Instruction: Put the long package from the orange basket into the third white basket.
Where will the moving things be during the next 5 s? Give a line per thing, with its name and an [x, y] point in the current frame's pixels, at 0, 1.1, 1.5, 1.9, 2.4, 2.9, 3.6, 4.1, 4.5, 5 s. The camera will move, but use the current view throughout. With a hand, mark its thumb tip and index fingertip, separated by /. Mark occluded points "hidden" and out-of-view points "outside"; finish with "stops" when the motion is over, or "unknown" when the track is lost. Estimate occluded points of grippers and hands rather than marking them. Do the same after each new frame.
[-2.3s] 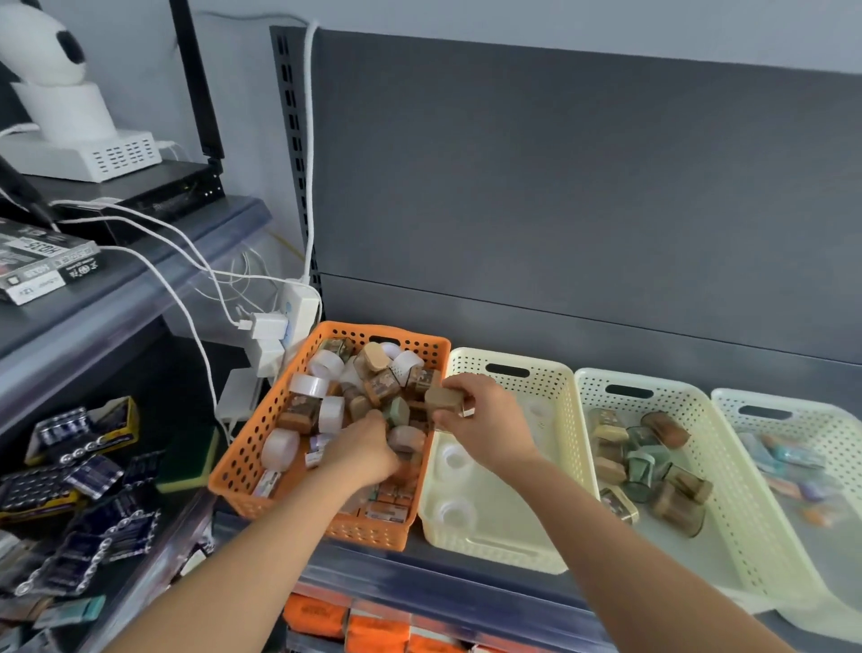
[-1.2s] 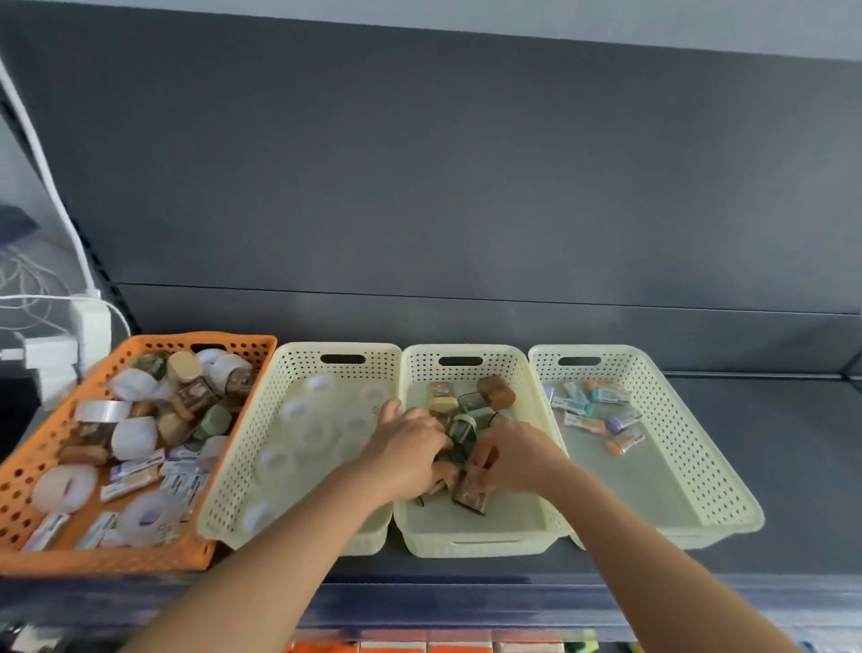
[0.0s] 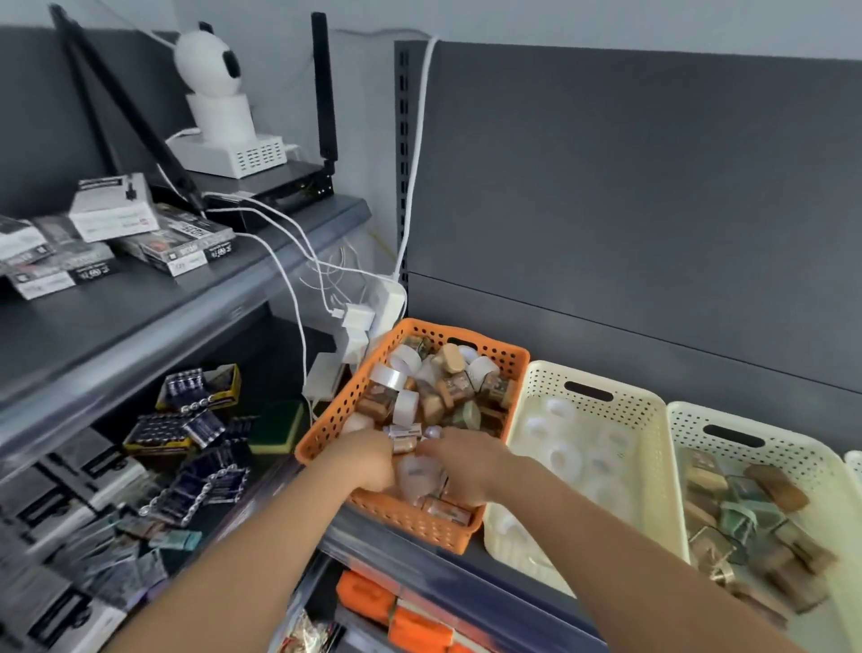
bunch of long wrapped erasers: [401, 436] [395, 432] [390, 409] [458, 372] [704, 433] outside outside outside stops
long teal wrapped eraser: hidden hidden [429, 415] [491, 377] [760, 451] outside hidden hidden hidden hidden
left hand: [385, 477]/[383, 467] [380, 469]/[383, 456] [389, 405]/[396, 390] [454, 381]/[471, 352] [703, 441]/[736, 418] outside [842, 486]/[850, 487] [527, 422]/[522, 428] [365, 428]/[373, 423] [369, 416]/[370, 408]
right hand: [455, 476]/[424, 453] [442, 476]/[427, 443] [433, 422]/[433, 409] [490, 400]/[493, 385] [750, 474]/[765, 463] outside outside [572, 442]/[562, 415] [430, 444]/[413, 424] [423, 434]/[406, 428]

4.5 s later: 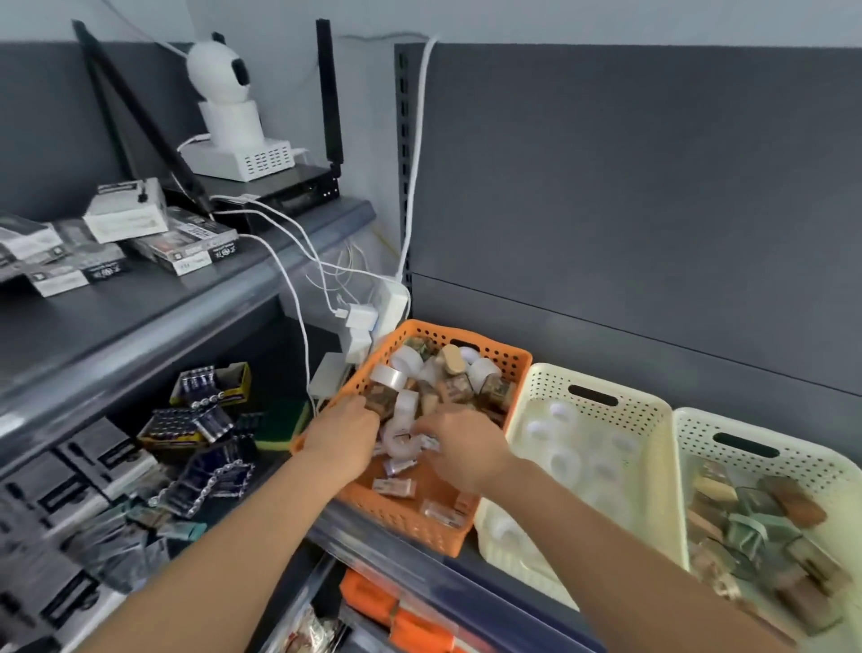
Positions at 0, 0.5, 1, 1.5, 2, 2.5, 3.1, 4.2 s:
clear tape roll: [400, 436] [398, 427] [549, 366] [586, 422] stops
clear tape roll: hidden hidden [519, 394] [558, 438] [551, 440] stops
brown pencil sharpener: [380, 400] [380, 400] [380, 400] [380, 400] hidden hidden [415, 367] [754, 491]
green pencil sharpener: hidden hidden hidden hidden hidden hidden [456, 387] [807, 517]
left hand: [362, 427]/[372, 422] [367, 415]/[369, 407] [532, 398]/[523, 389] [550, 442]/[555, 422] [388, 393]/[406, 394] [367, 438]/[374, 424] [432, 382]/[439, 361] [696, 489]/[738, 443]
right hand: [425, 444]/[409, 424] [421, 435]/[404, 428] [545, 373]/[544, 364] [575, 438]/[573, 419] [459, 411]/[453, 402] [453, 419]/[449, 394] [447, 401]/[470, 396] [788, 524]/[787, 476]

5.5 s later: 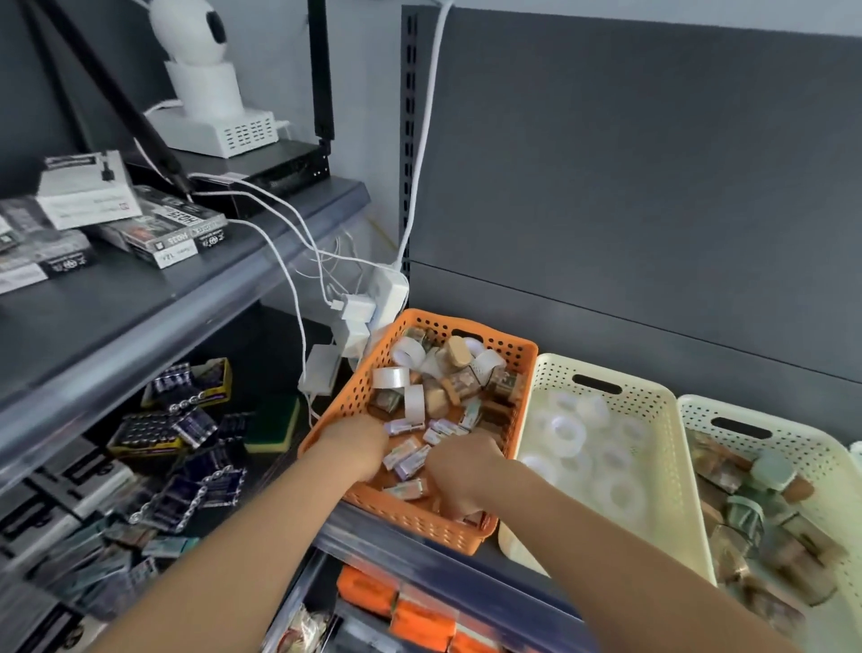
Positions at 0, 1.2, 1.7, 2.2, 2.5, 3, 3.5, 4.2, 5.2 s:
bunch of long pastel erasers: [411, 460] [424, 464] [452, 410] [666, 405] outside outside outside stops
bunch of long purple and orange erasers: hidden hidden hidden hidden hidden hidden [527, 476] [456, 444] [399, 433]
left hand: [360, 456]/[370, 458] [413, 496]/[416, 466] [436, 403]/[435, 413] [638, 402]/[637, 418] outside outside [806, 465]/[811, 473] [423, 472]/[418, 459] [394, 445]/[388, 445]
right hand: [458, 485]/[456, 487] [435, 477]/[433, 444] [465, 417]/[468, 395] [684, 422]/[704, 412] outside outside outside/[843, 469] [458, 439]/[457, 427] [423, 483]/[421, 461]

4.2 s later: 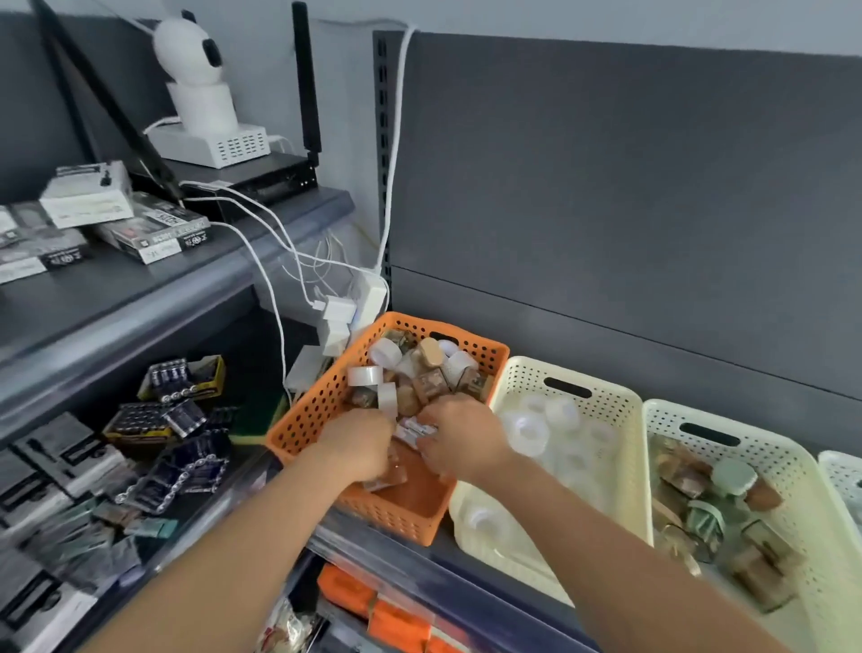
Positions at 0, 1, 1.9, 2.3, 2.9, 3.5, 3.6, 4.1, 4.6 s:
bunch of long purple and orange erasers: [409, 435] [362, 426] [644, 428] outside outside stops
left hand: [385, 464]/[382, 453] [360, 438]/[355, 438] [627, 418]/[630, 415] outside [848, 647]/[859, 639] outside outside [853, 561]/[857, 555] [511, 433]/[519, 429]
right hand: [417, 432]/[419, 422] [386, 476]/[387, 456] [647, 441]/[654, 414] outside outside outside outside outside [566, 466]/[554, 436]

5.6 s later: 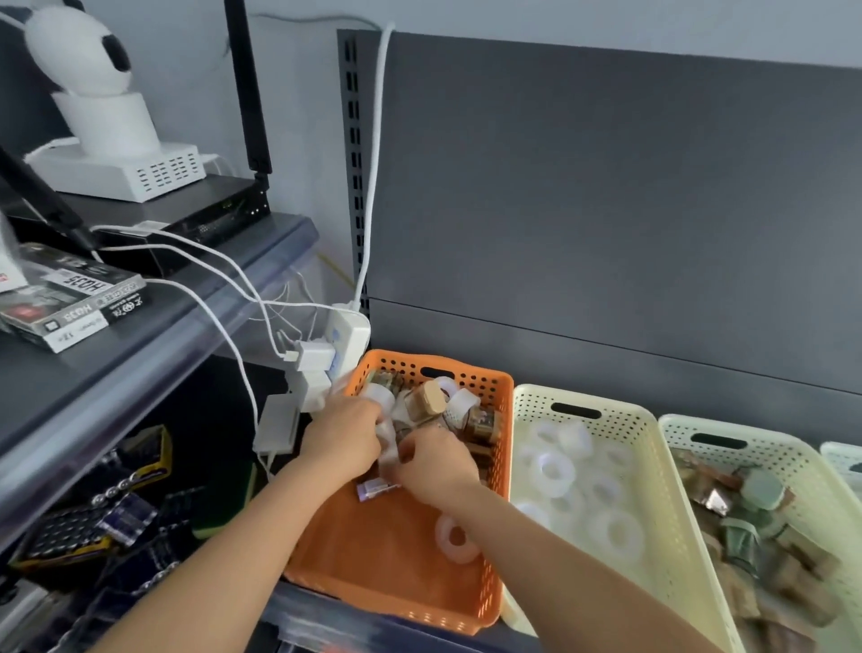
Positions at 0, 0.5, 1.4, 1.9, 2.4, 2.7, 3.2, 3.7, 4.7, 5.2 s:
clear tape roll: [376, 400] [386, 402] [566, 465] [558, 459] stops
clear tape roll: [388, 444] [400, 436] [585, 443] [616, 479] stops
brown sharpener with tan lid: [427, 401] [427, 401] [427, 401] [427, 401] [429, 396] [427, 375] [631, 386] [727, 485] hidden hidden
brown pencil sharpener: hidden hidden [443, 435] [440, 437] [430, 434] [434, 438] [670, 415] [787, 538] [786, 564] [786, 564]
clear tape roll: hidden hidden hidden hidden hidden hidden [377, 403] [377, 403] [377, 403] [398, 389]
left hand: [367, 429]/[381, 431] [387, 409]/[388, 394] [563, 452]/[565, 437] [389, 412]/[416, 361] [406, 407]/[419, 382] [424, 378]/[423, 359] [629, 388]/[625, 353] [702, 483]/[722, 449] [423, 456]/[436, 432] [362, 429]/[393, 387]
right hand: [386, 460]/[405, 474] [396, 440]/[406, 452] [596, 454]/[604, 462] [448, 442]/[442, 419] [432, 443]/[436, 402] [431, 448]/[437, 413] [659, 413]/[675, 397] [788, 530]/[778, 507] [489, 470]/[473, 446] [426, 460]/[436, 433]

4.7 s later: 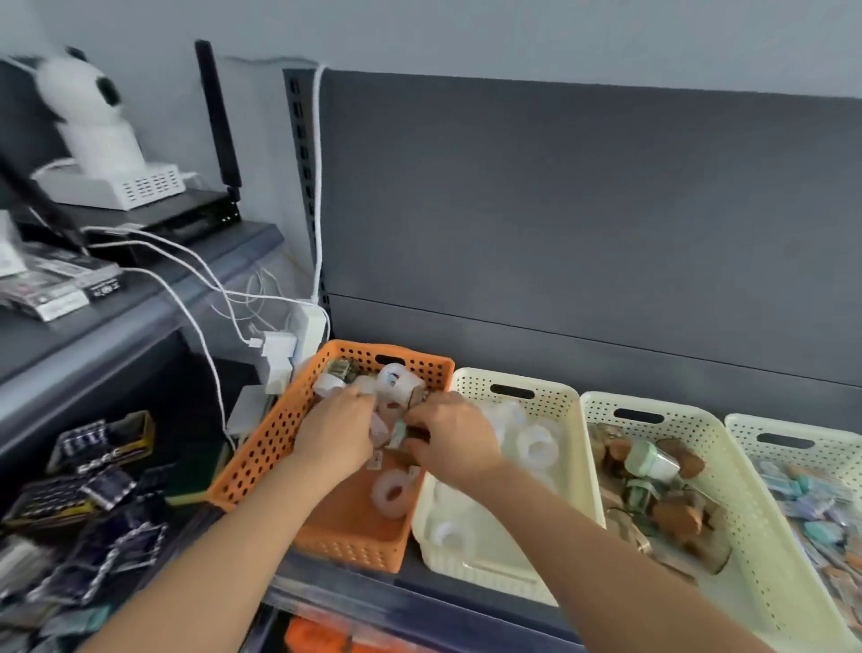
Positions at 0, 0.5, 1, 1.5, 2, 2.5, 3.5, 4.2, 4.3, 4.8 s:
clear tape roll: [330, 385] [347, 371] [366, 356] [488, 465] [475, 517] [475, 517] [475, 517] [475, 517] [475, 517] hidden
clear tape roll: [368, 424] [367, 423] [387, 381] [512, 498] [499, 553] [499, 553] [499, 553] [499, 553] [499, 553] hidden
clear tape roll: [393, 493] [393, 493] [393, 493] [393, 493] [393, 493] [381, 478] [452, 414] [463, 466] [463, 466] hidden
clear tape roll: hidden [407, 386] [407, 386] [407, 386] [407, 386] [403, 384] [480, 426] [520, 517] [520, 517] hidden
left hand: [360, 424]/[374, 405] [312, 406]/[343, 370] [354, 363]/[359, 357] [483, 479]/[474, 463] [439, 424]/[447, 426] [383, 482]/[364, 495] [463, 415]/[437, 429] [440, 434]/[443, 434] [399, 422]/[406, 424] [325, 422]/[340, 405]
right hand: [411, 432]/[401, 413] [369, 432]/[381, 411] [384, 391]/[399, 396] [499, 502]/[506, 494] [448, 466]/[456, 468] [395, 409]/[382, 385] [462, 434]/[471, 413] [487, 441]/[476, 448] [460, 421]/[452, 432] [414, 410]/[406, 404]

